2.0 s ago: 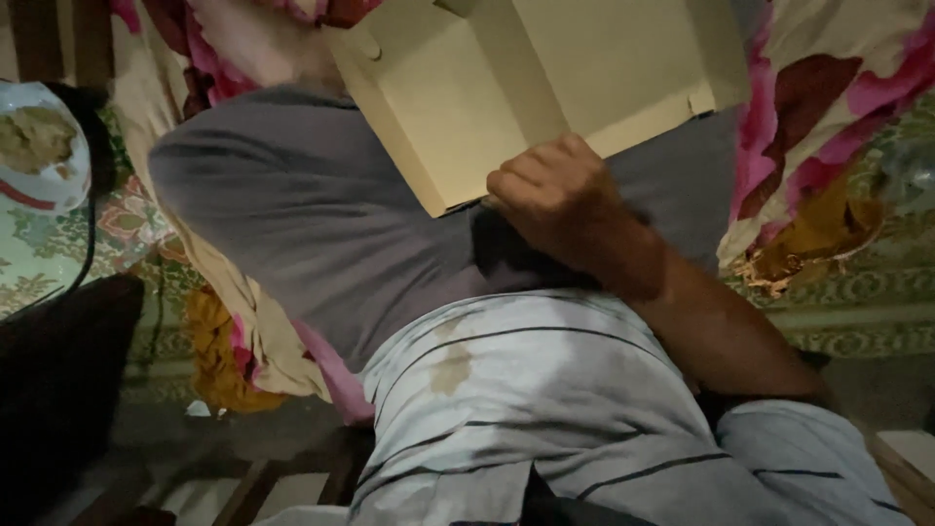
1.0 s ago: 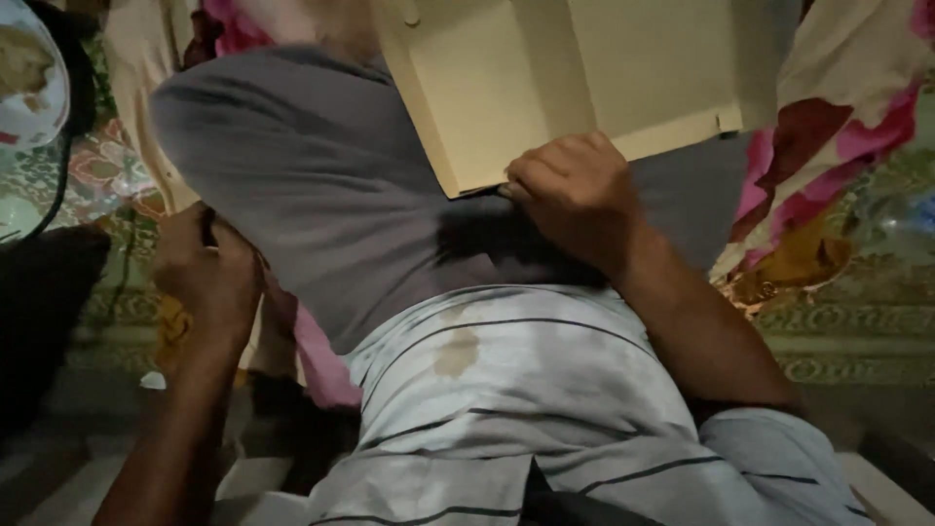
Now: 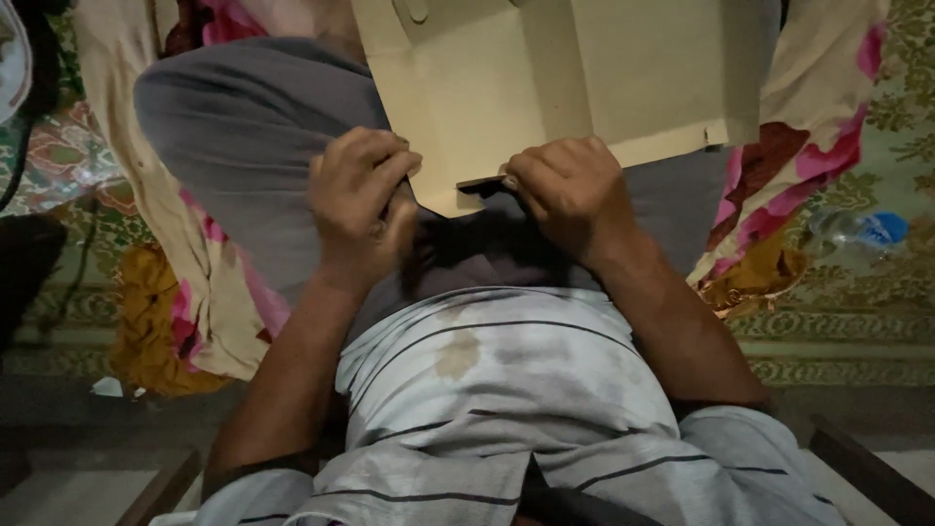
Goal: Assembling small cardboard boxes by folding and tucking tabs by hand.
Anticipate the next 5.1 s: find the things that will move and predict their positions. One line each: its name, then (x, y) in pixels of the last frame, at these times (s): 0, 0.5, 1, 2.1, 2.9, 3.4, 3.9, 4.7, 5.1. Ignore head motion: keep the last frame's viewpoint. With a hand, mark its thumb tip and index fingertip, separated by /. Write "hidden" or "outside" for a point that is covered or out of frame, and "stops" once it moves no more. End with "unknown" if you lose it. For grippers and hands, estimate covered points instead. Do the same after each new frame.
brown cardboard box blank: (555, 80) (560, 86) (557, 82) (503, 45) (505, 46) (507, 41) (509, 42) (495, 51) (487, 67)
left hand: (404, 172)/(424, 156) (464, 184)/(458, 171) (470, 179)/(476, 175) (463, 127)/(472, 119) (463, 120)/(478, 122) (474, 130)/(478, 126) (480, 138)/(484, 135) (478, 143)/(480, 127) (508, 156)/(507, 170)
right hand: (506, 167)/(511, 166) (494, 173)/(505, 177) (492, 168)/(501, 172) (499, 180)/(500, 148) (507, 173)/(503, 166) (527, 151)/(525, 161) (516, 157)/(520, 161) (521, 149)/(521, 130) (591, 153)/(600, 135)

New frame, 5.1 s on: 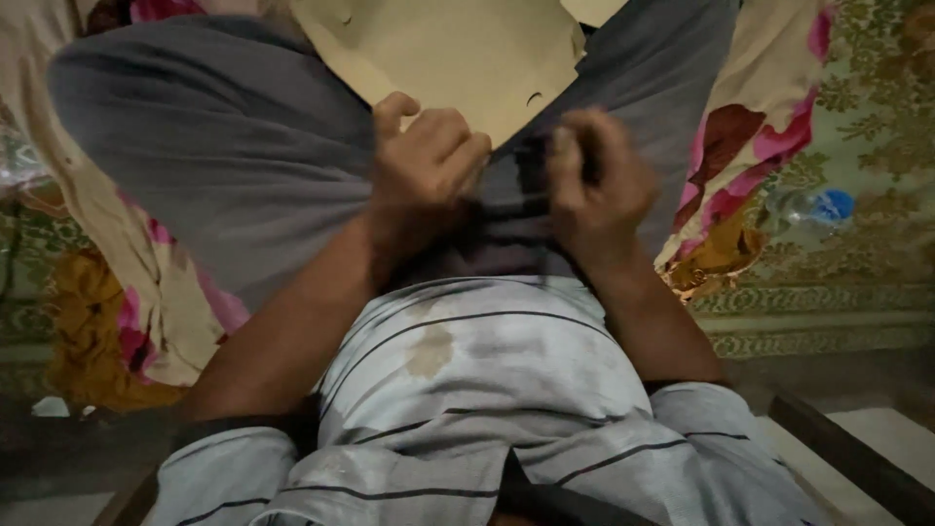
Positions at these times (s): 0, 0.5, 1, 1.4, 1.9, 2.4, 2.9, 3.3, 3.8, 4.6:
brown cardboard box blank: (460, 47) (450, 49) (456, 59) (457, 62) (456, 63) (455, 62) (449, 62) (448, 57) (451, 64) (465, 65)
left hand: (482, 139)/(482, 153) (493, 150)/(496, 142) (454, 179)/(429, 151) (428, 163)/(429, 172) (447, 163)/(444, 162) (442, 160)/(443, 169) (446, 164)/(452, 153) (424, 153)/(426, 134) (420, 134)/(411, 99) (461, 135)/(464, 130)
right hand: (564, 136)/(573, 118) (508, 139)/(506, 119) (506, 129)/(509, 121) (509, 134)/(506, 128) (501, 134)/(494, 127) (488, 141)/(489, 132) (488, 138)/(485, 137) (495, 139)/(486, 129) (479, 134)/(482, 133) (481, 122)/(480, 111)

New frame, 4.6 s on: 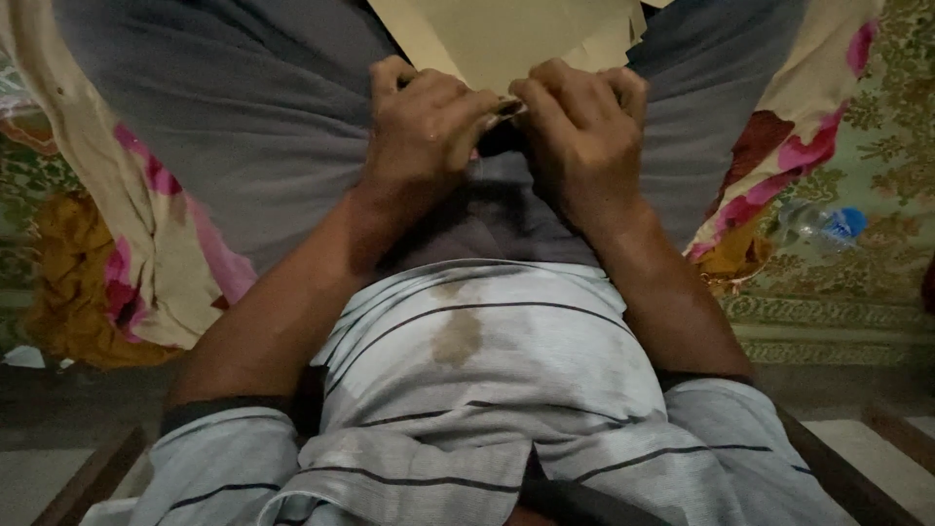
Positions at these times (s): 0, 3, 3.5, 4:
brown cardboard box blank: (508, 32) outside outside outside
right hand: (517, 97)/(519, 85) (562, 122)/(561, 129) stops

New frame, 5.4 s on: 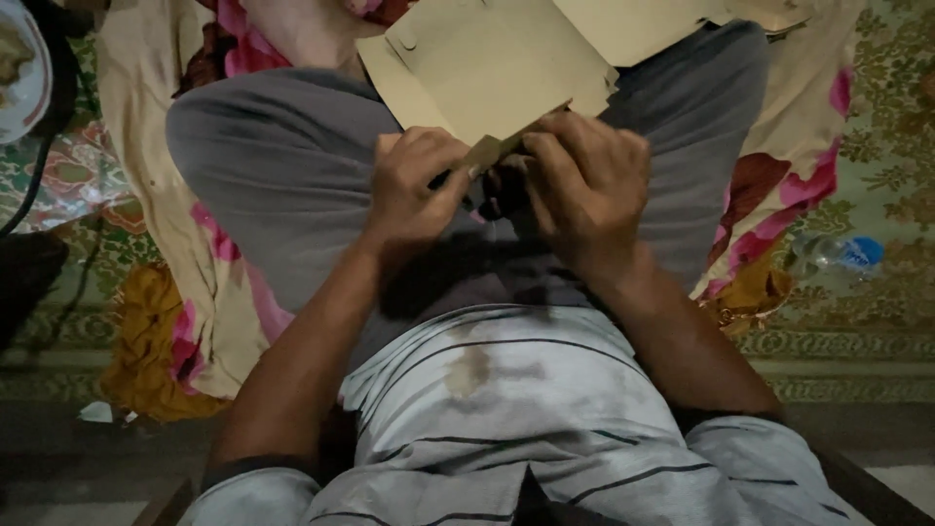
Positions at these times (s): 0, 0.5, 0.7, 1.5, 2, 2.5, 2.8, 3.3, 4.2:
brown cardboard box blank: (511, 58) (516, 64) (518, 69) (499, 75) (489, 78) (490, 82) (484, 86) (478, 90) (479, 104)
left hand: (469, 158)/(479, 161) (502, 171)/(510, 179) (505, 178)/(511, 184) (491, 174)/(502, 168) (481, 174)/(482, 155) (481, 165)/(484, 156) (486, 182)/(484, 154) (468, 162)/(481, 153) (493, 161)/(504, 150)
right hand: (524, 150)/(523, 132) (545, 165)/(543, 188) (543, 153)/(543, 195) (538, 168)/(542, 183) (547, 156)/(545, 170) (536, 161)/(540, 173) (541, 156)/(545, 177) (549, 154)/(552, 169) (545, 150)/(540, 157)

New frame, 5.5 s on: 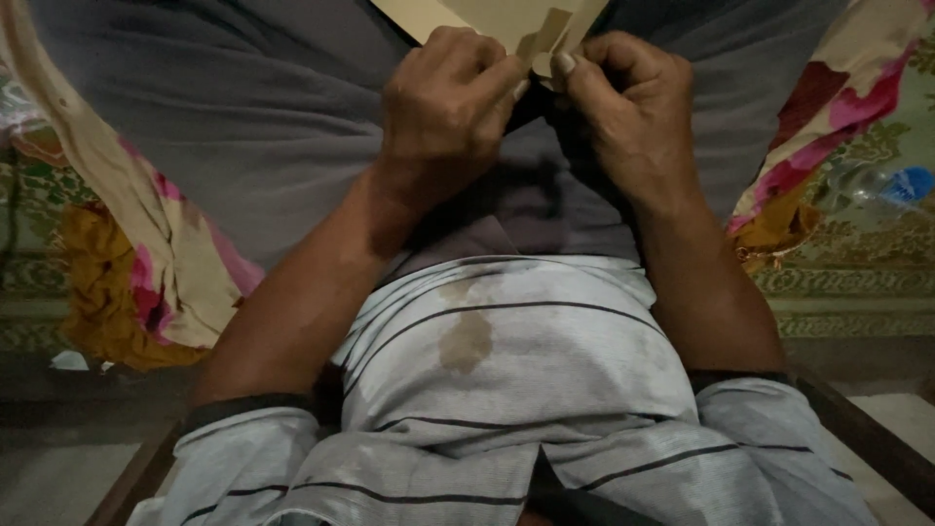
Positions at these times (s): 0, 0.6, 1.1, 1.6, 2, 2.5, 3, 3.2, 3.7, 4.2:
brown cardboard box blank: (497, 15) (501, 20) (509, 22) (519, 29) (532, 39) (540, 42) outside outside outside outside

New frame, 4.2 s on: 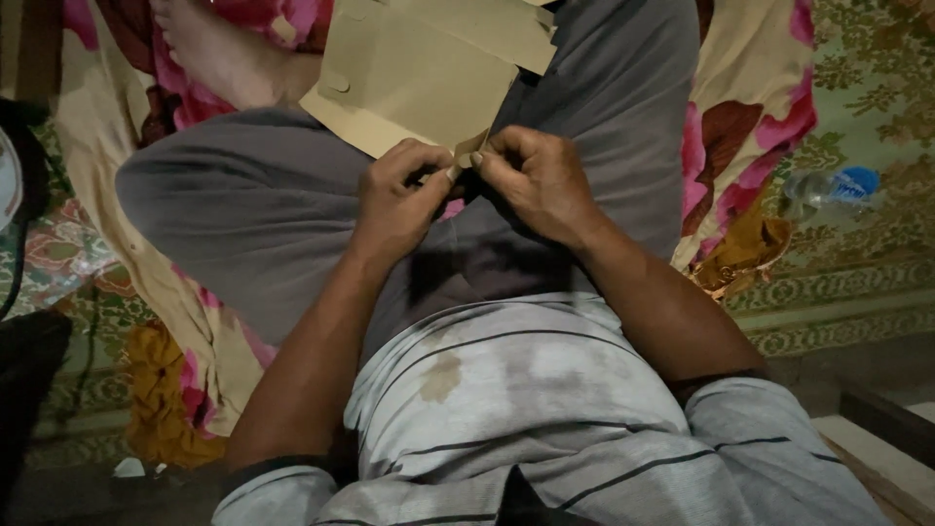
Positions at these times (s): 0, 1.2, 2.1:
brown cardboard box blank: (431, 66) (431, 88) (422, 102)

